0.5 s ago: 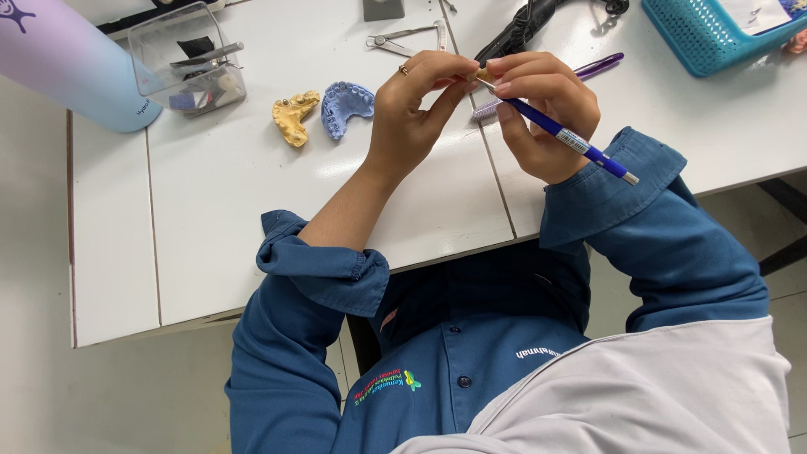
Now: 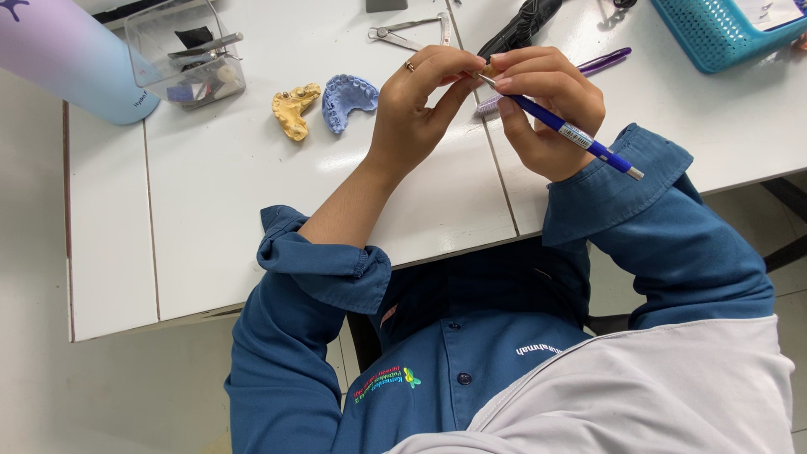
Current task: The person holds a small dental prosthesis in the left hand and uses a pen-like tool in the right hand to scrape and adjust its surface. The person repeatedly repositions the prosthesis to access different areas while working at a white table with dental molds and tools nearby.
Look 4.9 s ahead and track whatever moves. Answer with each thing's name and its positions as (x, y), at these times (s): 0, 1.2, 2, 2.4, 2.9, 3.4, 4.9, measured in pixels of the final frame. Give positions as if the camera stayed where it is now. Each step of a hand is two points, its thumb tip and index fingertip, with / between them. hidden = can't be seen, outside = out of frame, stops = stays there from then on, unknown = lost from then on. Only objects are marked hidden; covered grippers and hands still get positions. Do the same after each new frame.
small tan dental prosthesis: (487, 69) (489, 69) (490, 69) (490, 71) (489, 71) (487, 72) (475, 93)
blue pen-like tool: (566, 129) (570, 127) (570, 129) (571, 131) (571, 130) (570, 132) (545, 142)
left hand: (478, 82)/(479, 63) (479, 81)/(482, 62) (480, 80)/(483, 61) (480, 83)/(482, 64) (479, 83)/(481, 64) (479, 85)/(480, 66) (466, 97)/(466, 82)
right hand: (499, 95)/(502, 85) (506, 92)/(507, 83) (508, 92)/(508, 84) (506, 96)/(506, 86) (504, 96)/(505, 88) (505, 97)/(505, 89) (493, 111)/(493, 103)

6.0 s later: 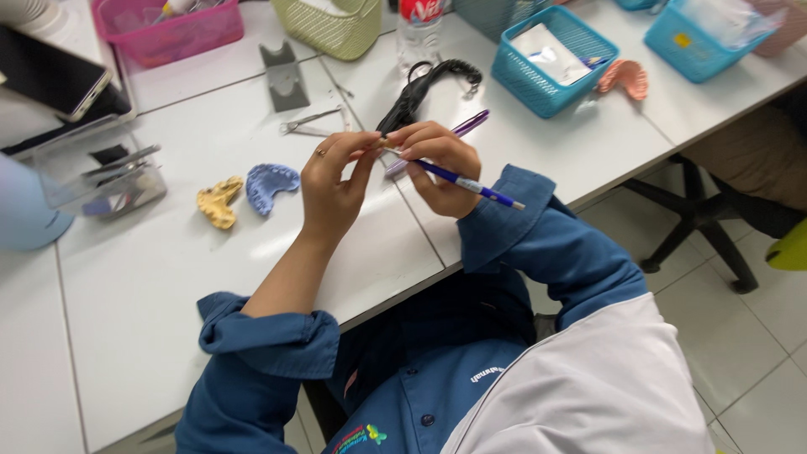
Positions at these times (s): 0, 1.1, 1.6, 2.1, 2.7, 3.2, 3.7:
small tan dental prosthesis: (383, 143) (392, 130) (393, 129) (393, 128) (392, 128) (358, 119) (348, 131)
blue pen-like tool: (458, 180) (466, 167) (467, 168) (469, 167) (468, 167) (479, 142) (470, 103)
left hand: (378, 147)/(375, 134) (390, 138)/(379, 128) (390, 136)/(380, 127) (389, 135)/(380, 126) (388, 135)/(379, 125) (354, 128)/(347, 123) (342, 134)/(337, 132)
right hand: (409, 160)/(406, 154) (412, 146)/(411, 137) (413, 147)/(411, 139) (416, 148)/(413, 139) (414, 148)/(410, 140) (436, 99)/(435, 96) (452, 64)/(458, 64)

